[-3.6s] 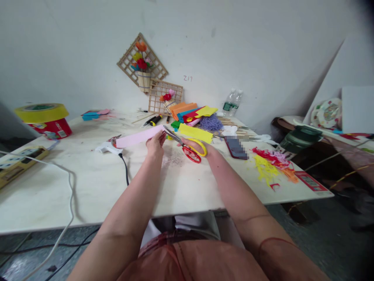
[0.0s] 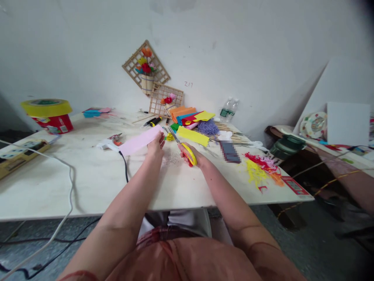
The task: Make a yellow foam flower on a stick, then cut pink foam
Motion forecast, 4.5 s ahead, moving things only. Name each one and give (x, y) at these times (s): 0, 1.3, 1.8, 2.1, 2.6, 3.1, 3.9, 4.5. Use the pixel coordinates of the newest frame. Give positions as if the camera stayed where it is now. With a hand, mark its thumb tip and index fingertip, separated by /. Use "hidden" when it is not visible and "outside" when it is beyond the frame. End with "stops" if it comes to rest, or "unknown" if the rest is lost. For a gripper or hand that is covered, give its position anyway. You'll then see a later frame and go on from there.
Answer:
yellow and red scissors: (183, 148) (178, 148) stops
right hand: (178, 144)/(179, 150) (176, 146)/(175, 150) (171, 140)/(170, 149) stops

